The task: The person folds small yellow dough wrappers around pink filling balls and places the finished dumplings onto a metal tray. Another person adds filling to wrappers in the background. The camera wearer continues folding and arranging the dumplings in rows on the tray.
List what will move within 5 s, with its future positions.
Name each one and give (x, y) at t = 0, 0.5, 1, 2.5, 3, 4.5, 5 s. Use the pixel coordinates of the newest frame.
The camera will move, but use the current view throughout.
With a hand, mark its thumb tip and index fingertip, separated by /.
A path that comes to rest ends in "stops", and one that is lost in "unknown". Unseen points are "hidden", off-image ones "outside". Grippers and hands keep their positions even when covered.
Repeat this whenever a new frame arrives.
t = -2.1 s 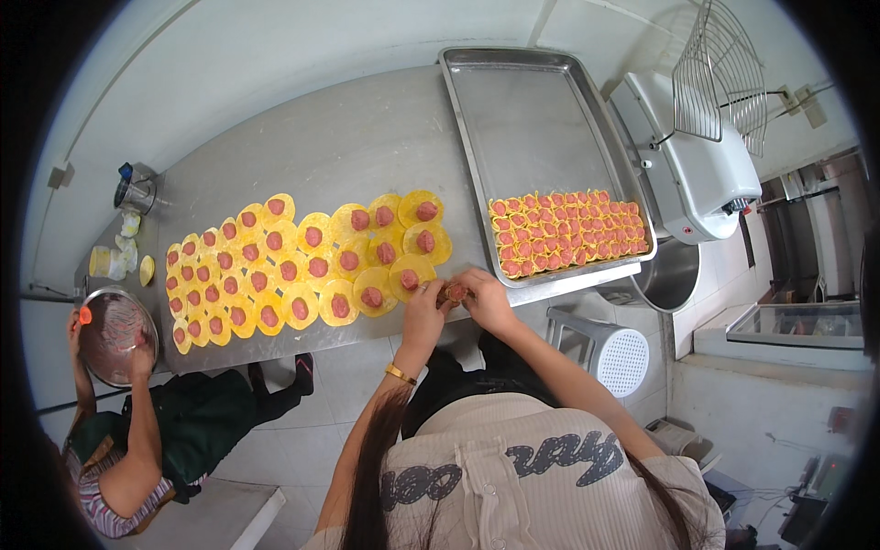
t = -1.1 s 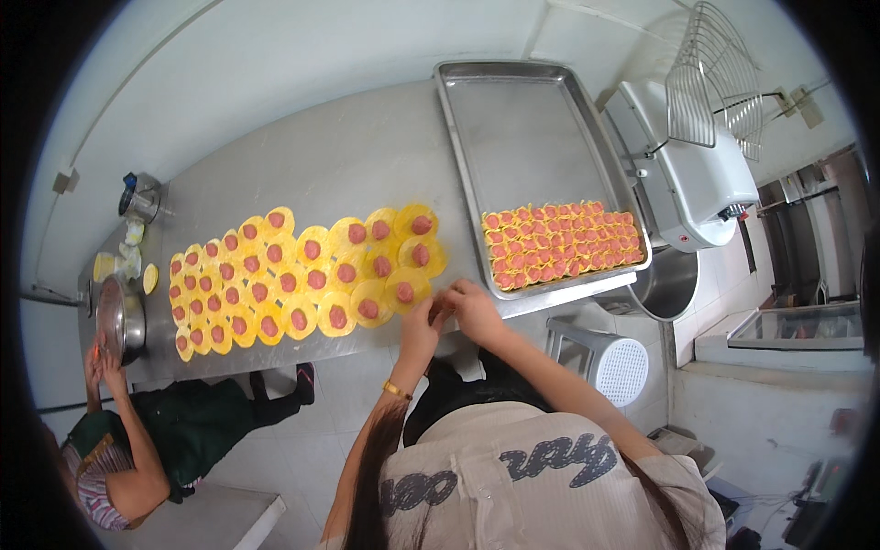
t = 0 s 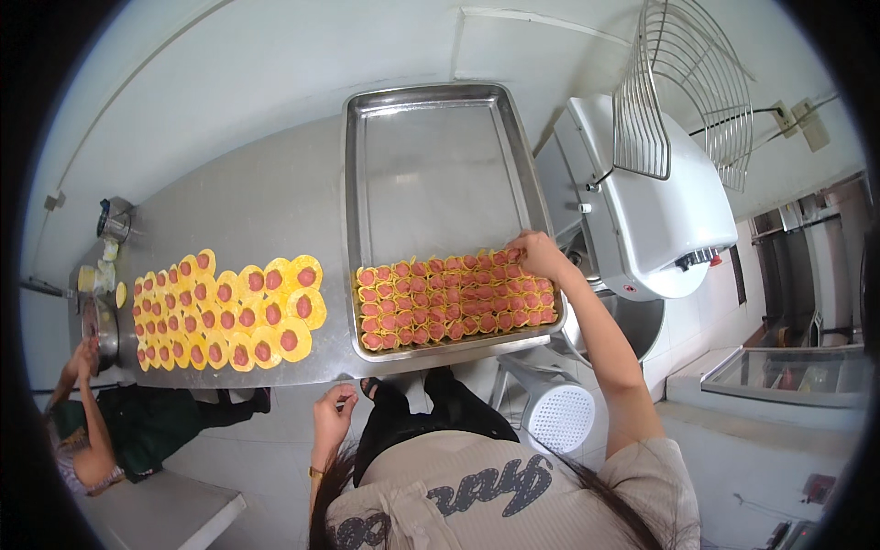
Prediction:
yellow wrapper dumpling with pink filling: (204, 261) (204, 261) (204, 261) (306, 326) (336, 358) stops
left hand: (354, 398)/(350, 391) (354, 401)/(351, 394) (325, 405)/(320, 398) (294, 340)/(300, 331) (324, 360)/(327, 350) (333, 369)/(326, 360) (342, 371)/(332, 355)
right hand: (523, 257)/(507, 250) (527, 254)/(509, 247) (437, 213)/(430, 201) (318, 324)/(312, 311) (355, 357)/(351, 347) (351, 364)/(338, 349) (351, 363)/(338, 349)

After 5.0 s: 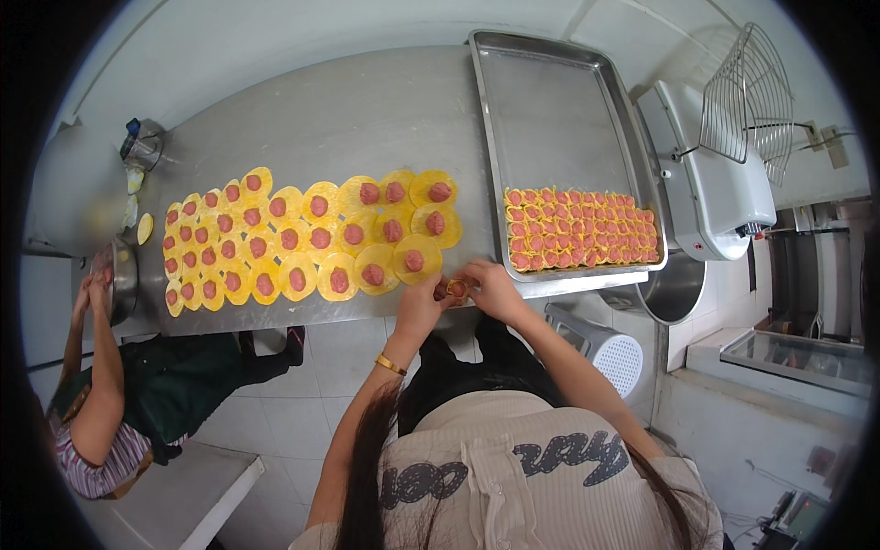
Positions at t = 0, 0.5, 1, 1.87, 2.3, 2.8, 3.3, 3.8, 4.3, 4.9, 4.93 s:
yellow wrapper dumpling with pink filling: (455, 289) (458, 284) (462, 281) (473, 279) (638, 187) (630, 200) (634, 201) hidden hidden hidden hidden
yellow wrapper dumpling with pink filling: (254, 181) (254, 181) (254, 181) (254, 181) (254, 181) (254, 181) (254, 181) (254, 181) (254, 181) (274, 162) (277, 158)
left hand: (455, 301)/(446, 283) (459, 299)/(447, 280) (456, 291)/(448, 278) (429, 306)/(422, 298) (415, 338)/(410, 329) (446, 340)/(442, 333) (451, 348)/(446, 340) (410, 359)/(404, 352) (367, 403)/(363, 399) (337, 375)/(335, 371) (334, 363)/(331, 358)
right hand: (470, 291)/(457, 276) (467, 291)/(458, 275) (471, 282)/(461, 271) (477, 284)/(464, 272) (632, 196)/(625, 182) (627, 209)/(616, 199) (629, 205)/(616, 197) (633, 195)/(625, 187) (307, 172)/(305, 161) (295, 146)/(294, 145) (299, 143)/(297, 142)

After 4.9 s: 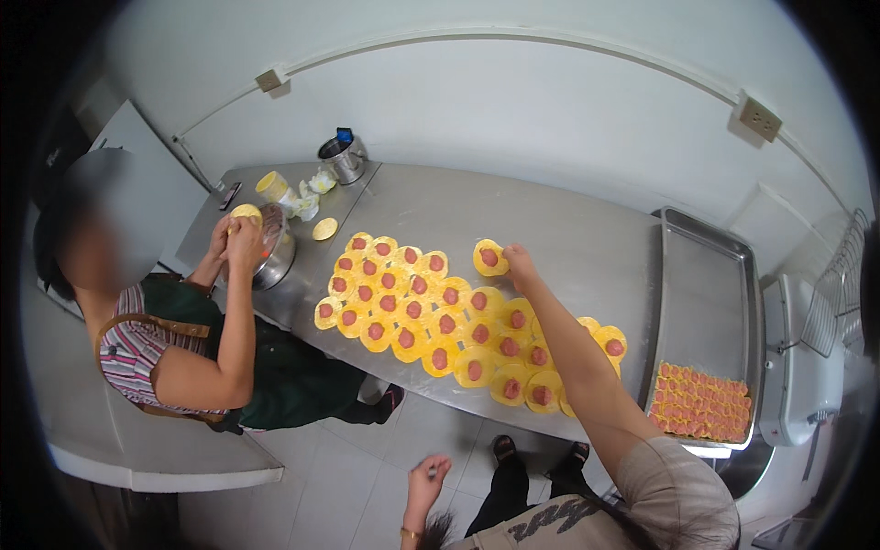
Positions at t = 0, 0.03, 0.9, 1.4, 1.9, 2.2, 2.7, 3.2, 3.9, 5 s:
yellow wrapper dumpling with pink filling: (490, 257) (496, 255) (596, 421) (605, 419) (603, 425) (601, 430) (608, 432) (605, 427) (607, 431) (603, 425)
left hand: (448, 463)/(446, 458) (453, 452)/(451, 446) (574, 420)/(578, 408) (582, 417)/(581, 410) (581, 428)/(579, 421) (581, 437)/(577, 428) (590, 439)/(590, 423) (588, 435)/(587, 418) stops
right hand: (501, 251)/(499, 249) (508, 250)/(504, 248) (596, 427)/(595, 417) (601, 423)/(604, 415) (591, 437)/(599, 420) (591, 438)/(599, 419) (602, 437)/(604, 420) (600, 433)/(600, 415) (603, 437)/(601, 419) (595, 437)/(595, 417)

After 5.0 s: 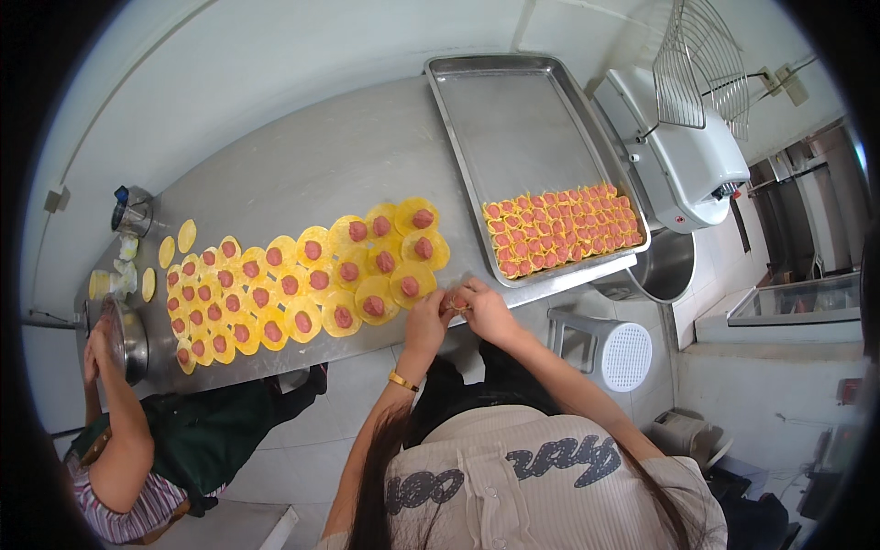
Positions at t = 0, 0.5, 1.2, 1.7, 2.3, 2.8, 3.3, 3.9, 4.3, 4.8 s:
yellow wrapper dumpling with pink filling: (455, 301) (567, 211) (606, 182) (611, 185) (611, 187) (612, 191) (612, 191) (612, 191) hidden hidden
left hand: (455, 312)/(446, 300) (426, 355)/(419, 346) (466, 387)/(459, 377) (472, 379)/(463, 369) (467, 379)/(457, 367) (453, 376)/(446, 362) (455, 366)/(446, 352) (443, 384)/(433, 371) (392, 403)/(385, 393) (398, 409)/(390, 401)
right hand: (468, 313)/(454, 294) (552, 232)/(547, 217) (602, 192)/(594, 188) (605, 196)/(598, 190) (608, 195)/(602, 192) (606, 197)/(598, 197) (603, 197)/(585, 197) (601, 192)/(587, 192) (601, 194)/(591, 191) (594, 193)/(580, 191)

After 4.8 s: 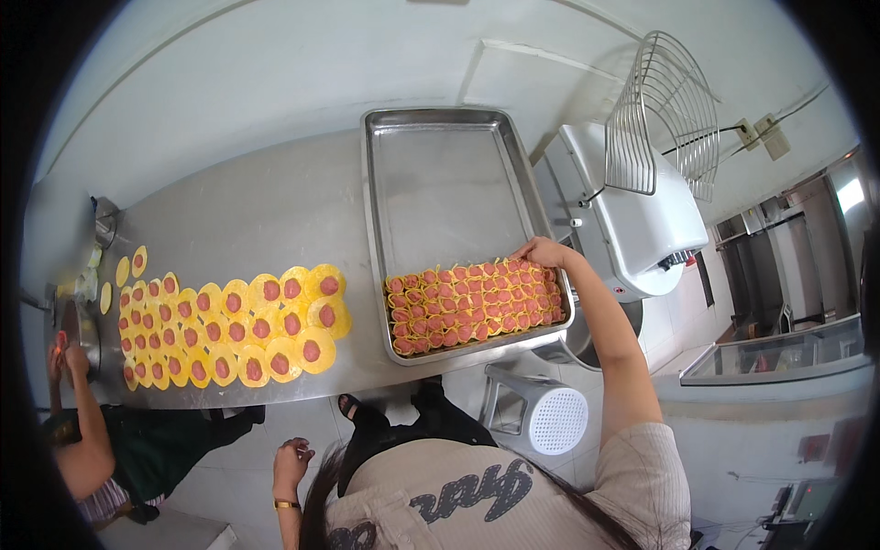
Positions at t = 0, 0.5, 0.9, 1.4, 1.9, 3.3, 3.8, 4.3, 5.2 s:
yellow wrapper dumpling with pink filling: (169, 285) (169, 285) (169, 285) (178, 282) (232, 322) (333, 373) (350, 379) stops
left hand: (313, 455)/(306, 446) (319, 437)/(312, 431) (278, 449)/(273, 445) (259, 479)/(256, 476) (244, 343)/(253, 330) (335, 377)/(329, 367) (361, 385)/(351, 375) (373, 387)/(360, 374) (373, 381)/(359, 372)
right hand: (525, 261)/(512, 257) (387, 256)/(377, 250) (224, 268)/(225, 263) (193, 270)/(196, 267) (280, 305)/(273, 300) (365, 373)/(364, 358) (376, 377)/(366, 360) (378, 381)/(367, 365) (381, 376)/(366, 358)

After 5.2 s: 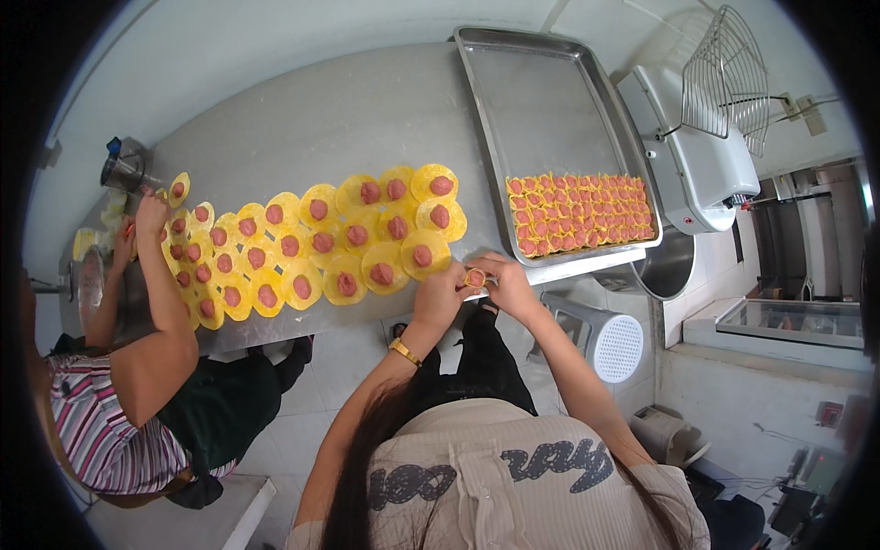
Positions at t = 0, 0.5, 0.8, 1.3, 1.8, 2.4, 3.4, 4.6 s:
yellow wrapper dumpling with pink filling: (476, 278) (477, 274) (476, 273) (480, 273) (475, 274) (510, 178) (497, 181) hidden
left hand: (475, 290)/(460, 281) (473, 285)/(462, 271) (470, 287)/(463, 270) (473, 285)/(462, 272) (474, 287)/(460, 280) (428, 328)/(421, 322) (432, 393)/(425, 388) (331, 431)/(326, 427)
right hand: (484, 284)/(471, 264) (486, 280)/(476, 264) (483, 278)/(476, 262) (485, 279)/(476, 262) (484, 284)/(470, 261) (510, 186)/(501, 167) (501, 179)/(490, 176) (229, 197)/(230, 195)

